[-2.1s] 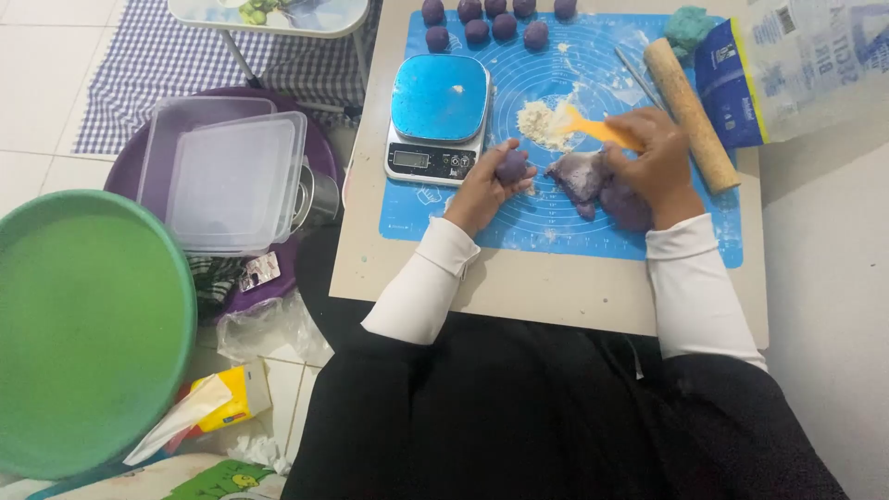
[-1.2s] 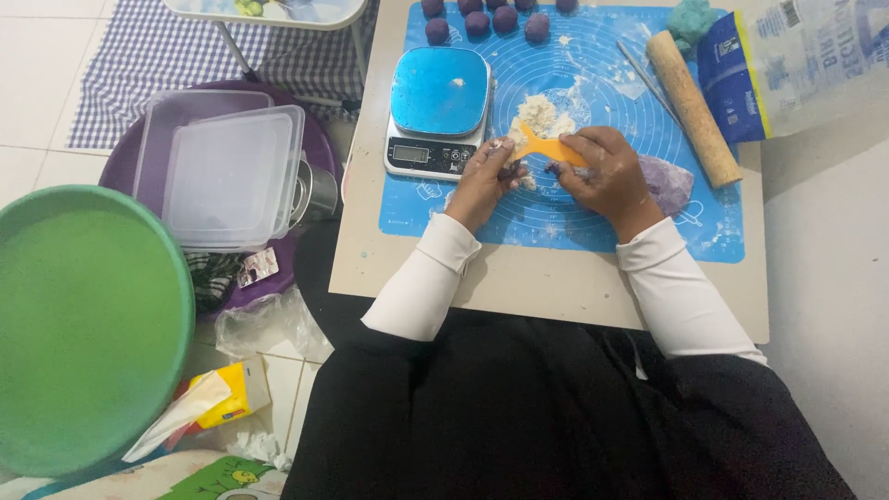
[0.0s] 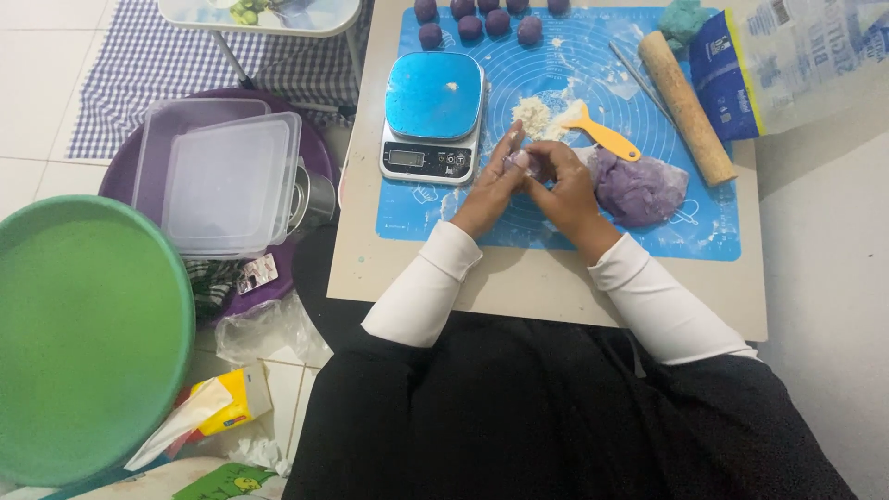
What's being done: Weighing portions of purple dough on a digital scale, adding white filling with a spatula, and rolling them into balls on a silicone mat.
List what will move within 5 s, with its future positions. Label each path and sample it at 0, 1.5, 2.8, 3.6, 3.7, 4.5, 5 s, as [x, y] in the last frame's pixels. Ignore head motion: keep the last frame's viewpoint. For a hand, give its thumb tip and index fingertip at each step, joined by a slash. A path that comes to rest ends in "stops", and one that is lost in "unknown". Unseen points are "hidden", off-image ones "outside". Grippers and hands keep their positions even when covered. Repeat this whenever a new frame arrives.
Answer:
left hand: [524, 155]/[519, 120] [514, 150]/[523, 154] [536, 173]/[541, 157] [533, 168]/[533, 149] [532, 165]/[533, 149] [532, 167]/[540, 150] [530, 169]/[547, 153]
right hand: [517, 176]/[526, 146] [508, 184]/[512, 152] [545, 154]/[542, 146] [536, 162]/[540, 150] stops

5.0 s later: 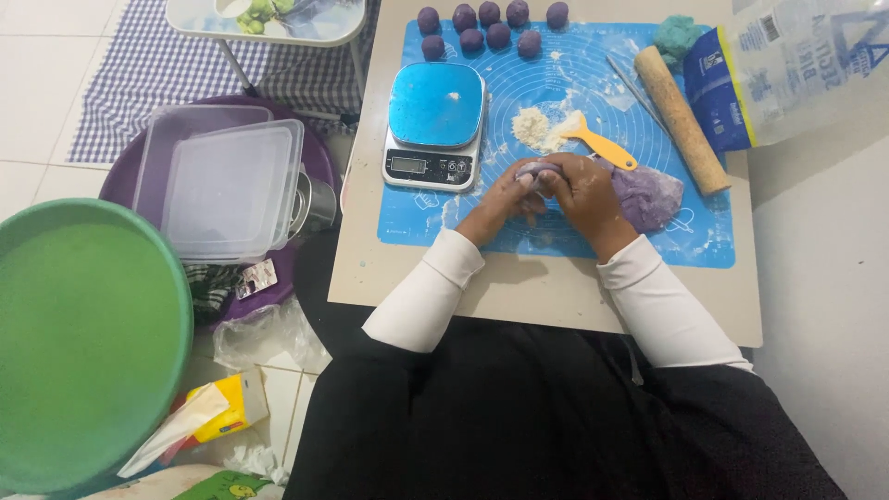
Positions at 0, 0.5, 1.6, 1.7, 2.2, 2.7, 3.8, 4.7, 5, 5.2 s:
left hand: [531, 177]/[546, 161] [524, 171]/[536, 165] [526, 177]/[543, 164] [539, 181]/[547, 161] [518, 165]/[527, 174] [547, 193]/[540, 162] [545, 195]/[547, 176] [546, 205]/[544, 191] [538, 195]/[537, 196] [534, 192]/[535, 194]
right hand: [539, 171]/[539, 158] [520, 189]/[530, 156] [532, 173]/[536, 161] [536, 166]/[541, 159] [521, 188]/[529, 156] [541, 168]/[544, 161] [537, 176]/[537, 167] [528, 180]/[534, 166] [527, 180]/[532, 172] [518, 202]/[531, 171]

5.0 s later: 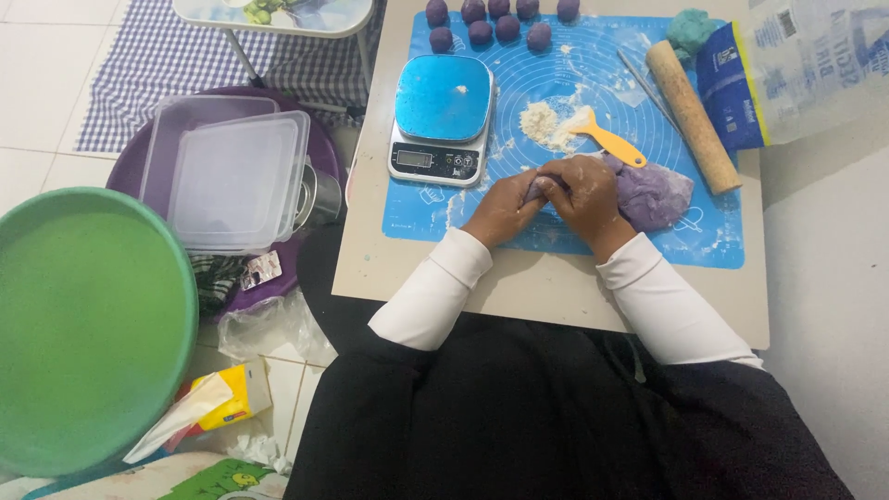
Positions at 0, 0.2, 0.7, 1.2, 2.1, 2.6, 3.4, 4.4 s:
orange plastic spatula: [607, 139] [607, 139] [607, 139] [604, 138] [603, 137] [550, 169] [559, 170] [603, 126]
small purple dough ball: [543, 186] [542, 186] [543, 183] [525, 168] [515, 166] stops
left hand: [546, 192]/[544, 192] [541, 189]/[543, 190] [557, 204]/[554, 160] [524, 173]/[533, 158] [511, 156]/[518, 145] [539, 171]/[524, 150] [532, 164]/[527, 150] [526, 163]/[524, 158]
right hand: [535, 176]/[540, 167] [526, 198]/[539, 167] [543, 168]/[554, 161] [601, 145]/[612, 134] [619, 131]/[622, 137] [561, 157]/[571, 161] [569, 156]/[579, 161] [611, 130]/[617, 129]

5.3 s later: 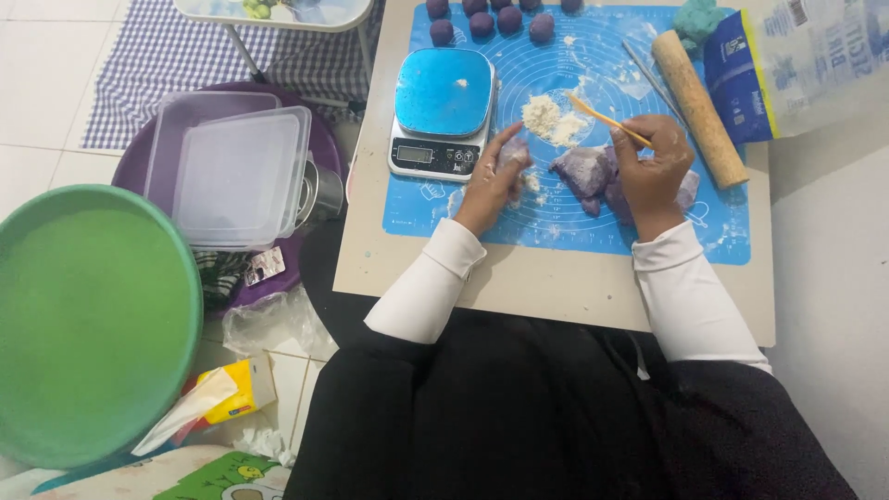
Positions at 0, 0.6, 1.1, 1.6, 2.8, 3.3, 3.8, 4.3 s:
orange plastic spatula: [608, 121] [607, 124] [609, 129] [608, 129] [607, 131] [608, 132] [608, 132] [592, 159]
small purple dough ball: [513, 157] [499, 166] [508, 168] [495, 173] [508, 180] [490, 172] [505, 169] [489, 171]
left hand: [523, 154]/[520, 121] [489, 136]/[502, 170] [507, 151]/[520, 151] [491, 140]/[514, 140] [524, 165]/[526, 127] [476, 137]/[506, 135] [499, 142]/[512, 144] [498, 144]/[504, 138]
right hand: [618, 122]/[625, 125] [616, 123]/[624, 125] [617, 124]/[625, 127] [614, 125]/[622, 128] [614, 125]/[621, 125] [617, 125]/[621, 127] [619, 125]/[625, 127] [594, 170]/[595, 166]

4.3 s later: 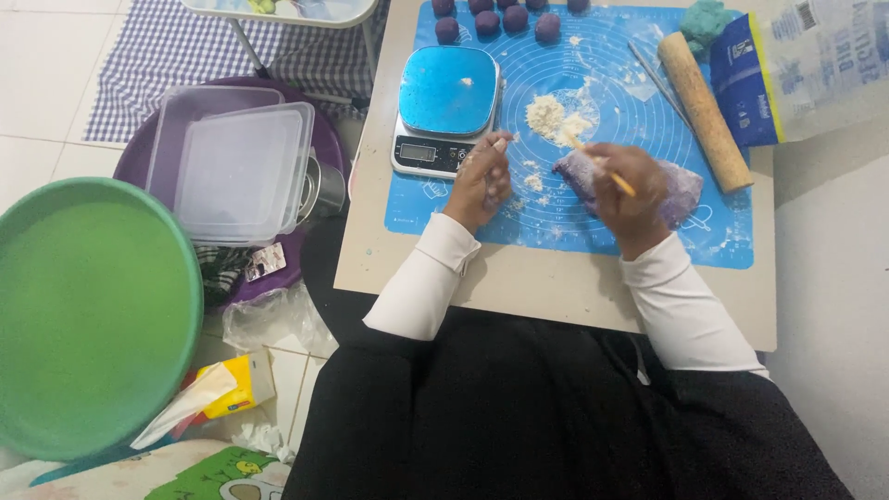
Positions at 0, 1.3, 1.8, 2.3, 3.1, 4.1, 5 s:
small purple dough ball: [492, 169] [494, 177] [507, 170] [500, 171] [512, 157] [515, 151] [508, 154]
left hand: [501, 142]/[508, 137] [490, 140]/[511, 124] [504, 140]/[507, 155] [506, 147]/[502, 146] [508, 140]/[518, 126] [528, 160]/[520, 133] [518, 148]/[528, 146]
right hand: [598, 170]/[600, 166] [634, 147]/[631, 141] [629, 144]/[625, 139] stops

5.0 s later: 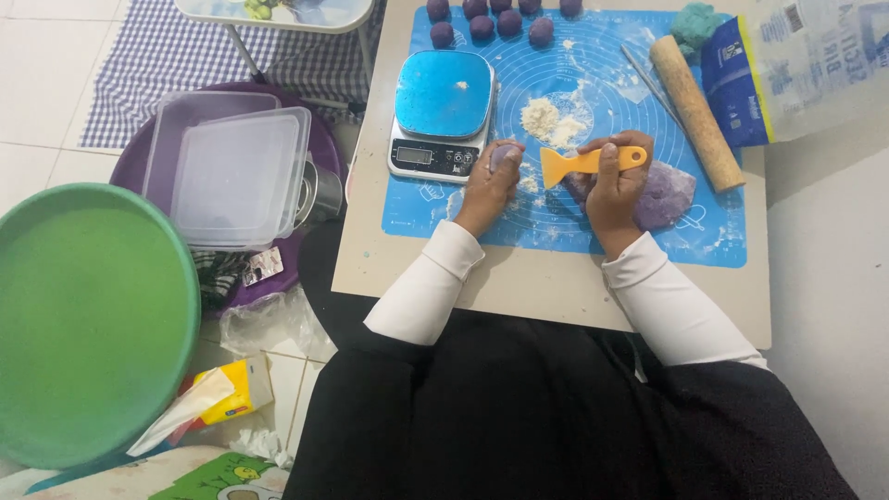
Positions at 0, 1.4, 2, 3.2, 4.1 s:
left hand: [514, 151]/[524, 149] [526, 166]/[504, 127] [515, 155]/[506, 130] [532, 162]/[521, 155] [520, 151]/[518, 171]

